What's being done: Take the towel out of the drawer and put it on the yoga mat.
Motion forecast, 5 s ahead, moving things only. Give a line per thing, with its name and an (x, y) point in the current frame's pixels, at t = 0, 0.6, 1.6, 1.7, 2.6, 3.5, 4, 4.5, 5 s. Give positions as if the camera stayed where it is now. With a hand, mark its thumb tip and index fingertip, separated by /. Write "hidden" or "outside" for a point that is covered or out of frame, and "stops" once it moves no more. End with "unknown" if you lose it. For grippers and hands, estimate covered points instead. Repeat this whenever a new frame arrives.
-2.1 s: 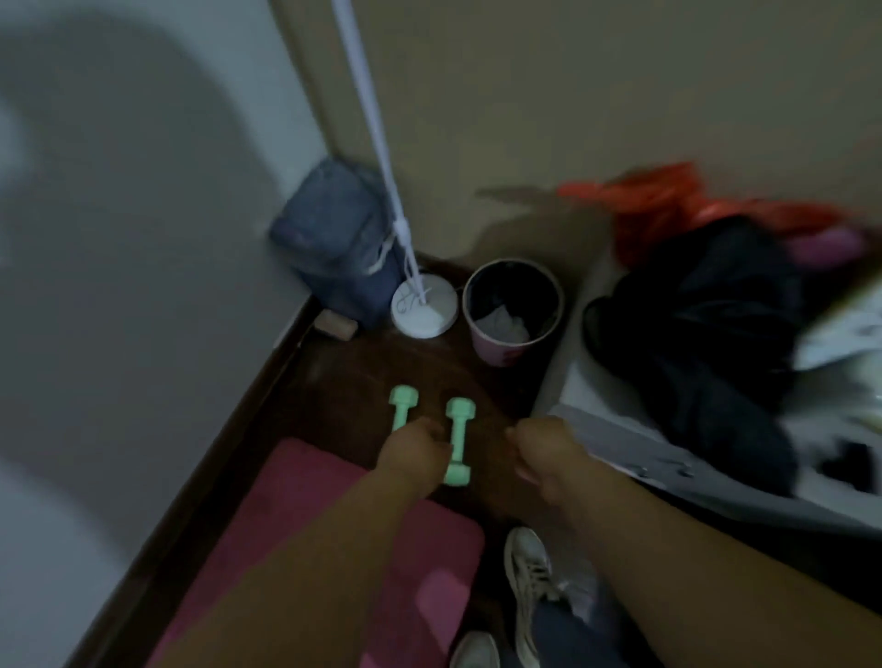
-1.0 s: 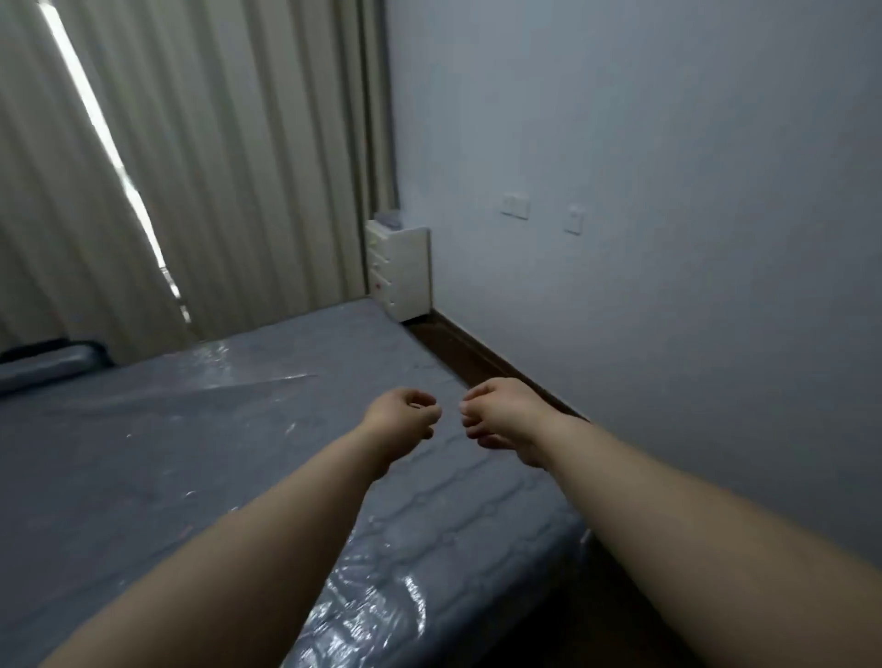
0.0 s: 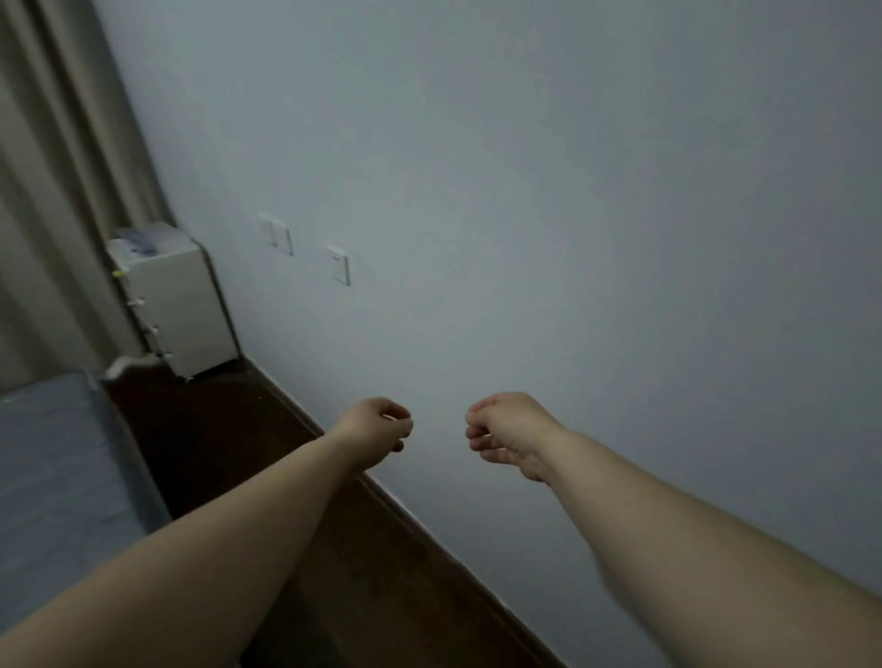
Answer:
white plastic drawer with yellow knob: (121, 274) (121, 274) (121, 274) (121, 274) (121, 274) (121, 274) (126, 275) (119, 285) (104, 298)
left hand: (411, 420)/(410, 418) (185, 289)/(185, 288) (58, 204)/(57, 203) (54, 200)/(54, 201) (97, 192)/(99, 194) (84, 241)/(95, 243) (96, 255)/(114, 248) (86, 259)/(97, 256) (64, 270)/(79, 268)
right hand: (474, 419)/(470, 417) (241, 265)/(239, 264) (96, 198)/(92, 198) (91, 193)/(88, 194) (120, 191)/(119, 191) (87, 248)/(91, 248) (102, 260)/(119, 258) (91, 267)/(105, 268) (66, 276)/(82, 279)

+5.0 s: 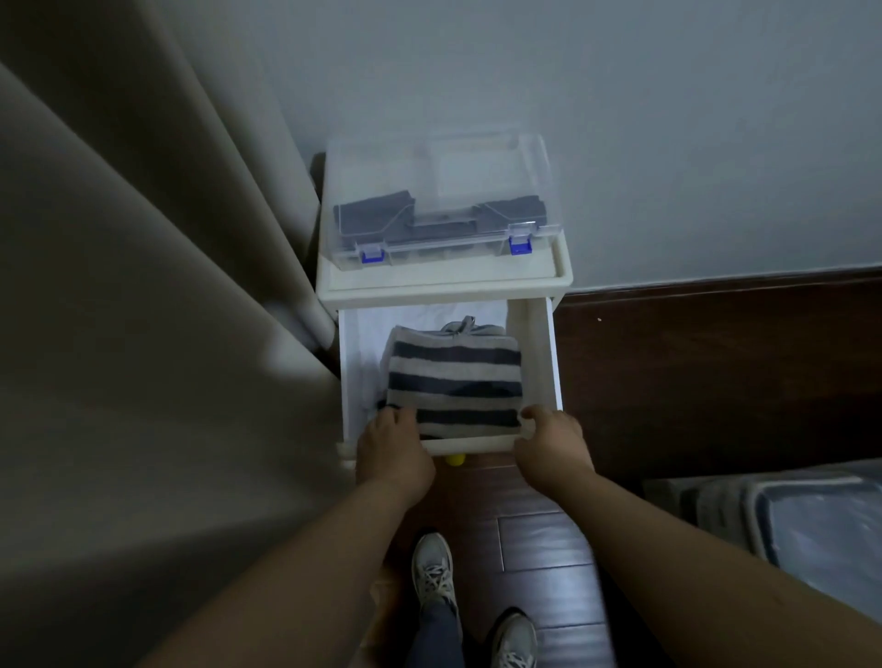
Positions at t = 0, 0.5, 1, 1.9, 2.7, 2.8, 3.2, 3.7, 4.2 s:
grey and white striped towel: (453, 381) (453, 388) (474, 347) (441, 163) stops
white plastic drawer with yellow knob: (451, 406) (458, 426) (458, 426) (458, 426) (449, 384) (447, 385) (451, 383) (449, 336) (452, 327)
left hand: (421, 443)/(416, 408) (416, 382)/(399, 369) (426, 341)/(403, 308) (413, 198)/(401, 152) (438, 455)/(427, 401) (437, 467)/(428, 418) (434, 448)/(438, 426) (423, 337)/(432, 275) (427, 316)/(430, 258)
right hand: (520, 438)/(521, 408) (478, 385)/(505, 366) (515, 340)/(536, 306) (474, 188)/(482, 140) (511, 453)/(522, 397) (504, 468)/(516, 413) (504, 445)/(496, 422) (489, 329)/(502, 266) (492, 306)/(488, 266)

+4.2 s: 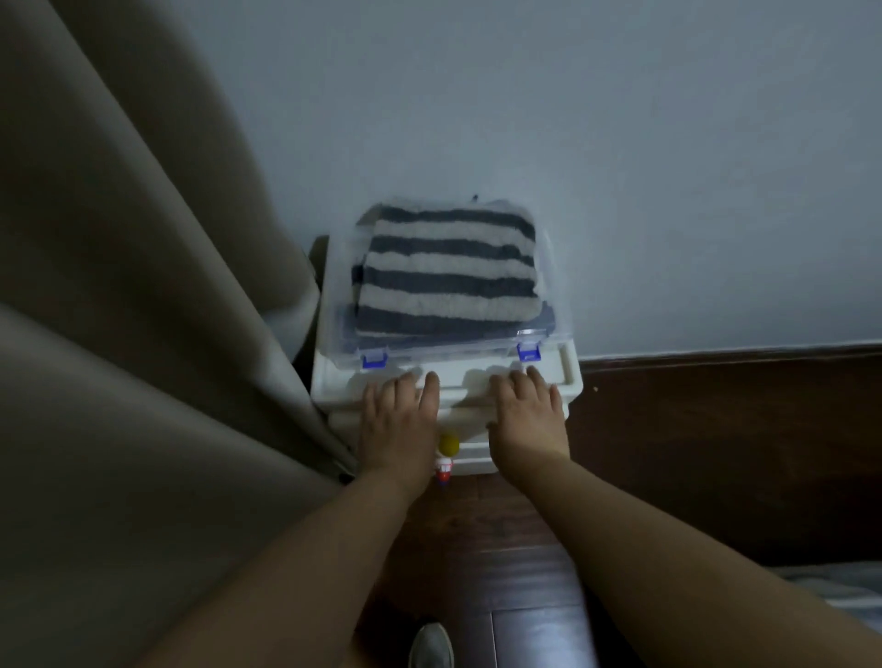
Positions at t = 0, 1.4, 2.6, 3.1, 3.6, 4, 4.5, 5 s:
grey and white striped towel: (448, 270) (598, 190) outside outside outside outside hidden hidden
white plastic drawer with yellow knob: (449, 423) (498, 380) hidden hidden hidden hidden hidden hidden
left hand: (426, 425)/(431, 363) (554, 177)/(541, 143) outside outside outside outside unknown
right hand: (496, 414)/(492, 370) (648, 204)/(659, 161) outside outside outside outside unknown

